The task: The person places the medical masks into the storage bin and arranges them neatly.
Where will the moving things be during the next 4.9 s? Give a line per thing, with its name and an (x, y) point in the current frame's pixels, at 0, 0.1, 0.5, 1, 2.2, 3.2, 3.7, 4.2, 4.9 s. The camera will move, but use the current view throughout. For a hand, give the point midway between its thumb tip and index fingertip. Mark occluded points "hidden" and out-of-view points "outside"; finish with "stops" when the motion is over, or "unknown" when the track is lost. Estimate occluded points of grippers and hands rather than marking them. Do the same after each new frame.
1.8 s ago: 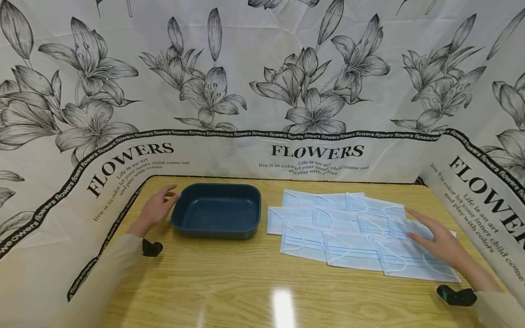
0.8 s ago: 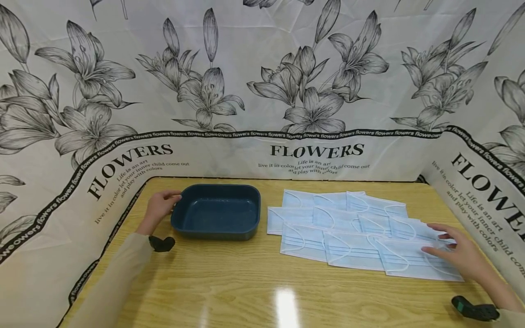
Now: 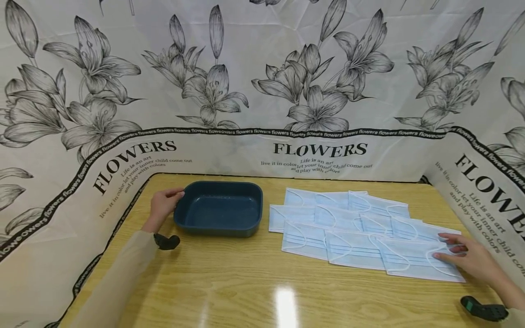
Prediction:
light blue medical mask: (418, 259) (418, 259) (418, 259) (416, 259) (430, 254) hidden hidden hidden (350, 222)
right hand: (441, 243) (440, 243) (442, 243) (447, 243) (465, 238) unknown

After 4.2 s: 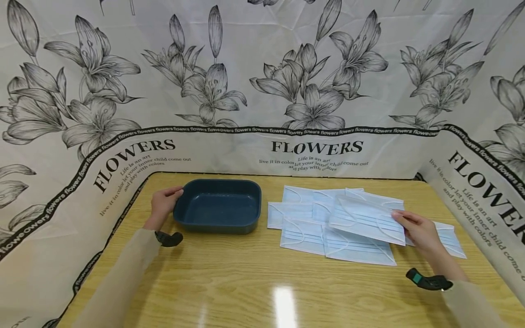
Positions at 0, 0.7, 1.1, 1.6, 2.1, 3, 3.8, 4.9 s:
light blue medical mask: hidden (346, 218) (335, 217) (322, 217) (309, 216) (280, 210) (259, 205) (231, 197)

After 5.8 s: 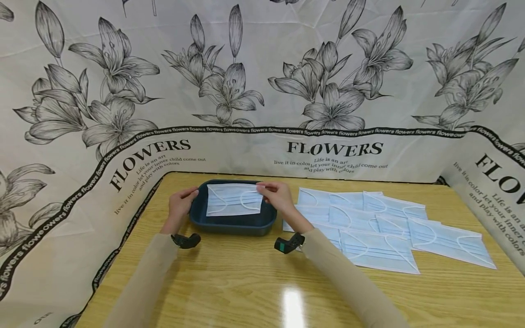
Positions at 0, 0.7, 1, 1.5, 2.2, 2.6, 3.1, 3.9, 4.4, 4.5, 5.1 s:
light blue medical mask: (235, 200) (228, 201) (227, 203) (226, 207) (227, 209) stops
right hand: (265, 185) (257, 187) (254, 189) (251, 191) (252, 194) (252, 195) (253, 197) (256, 196) (254, 194) stops

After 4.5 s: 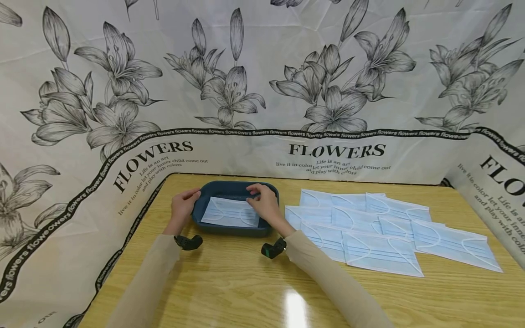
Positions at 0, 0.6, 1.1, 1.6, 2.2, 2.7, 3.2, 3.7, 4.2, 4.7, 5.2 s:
right hand: (255, 194) (257, 191) (267, 197) (280, 198) (299, 201) (313, 210) (331, 214) (349, 220) (366, 222) (383, 229) (396, 233)

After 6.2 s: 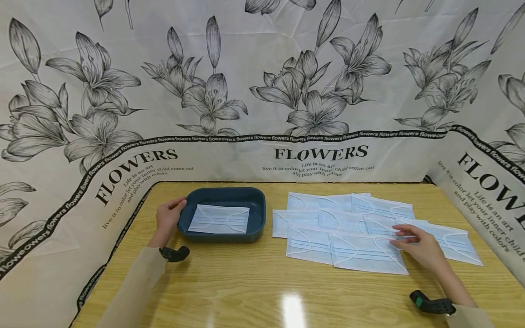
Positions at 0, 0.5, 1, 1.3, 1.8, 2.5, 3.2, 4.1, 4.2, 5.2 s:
light blue medical mask: (367, 252) (367, 252) (367, 252) (367, 252) (367, 253) (366, 254) (369, 254) (375, 250) (376, 249) (374, 233)
right hand: (398, 233) (400, 235) (396, 238) (396, 239) (396, 239) (396, 238) (399, 236) (407, 232) (407, 231) (407, 217)

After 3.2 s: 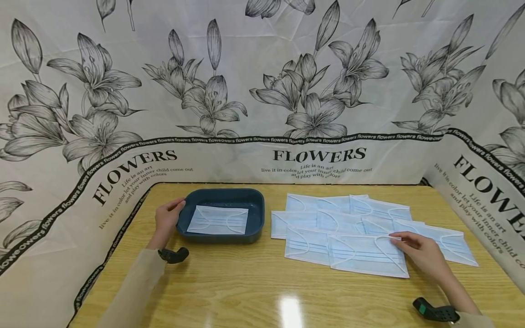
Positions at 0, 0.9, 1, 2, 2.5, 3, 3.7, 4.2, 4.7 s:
light blue medical mask: (367, 254) (372, 251) (373, 250) (371, 234) (361, 228) (347, 228) (326, 225) (315, 223) (301, 219)
right hand: (396, 237) (404, 233) (404, 232) (404, 218) (395, 212) (381, 211) (360, 208) (348, 203) (335, 199)

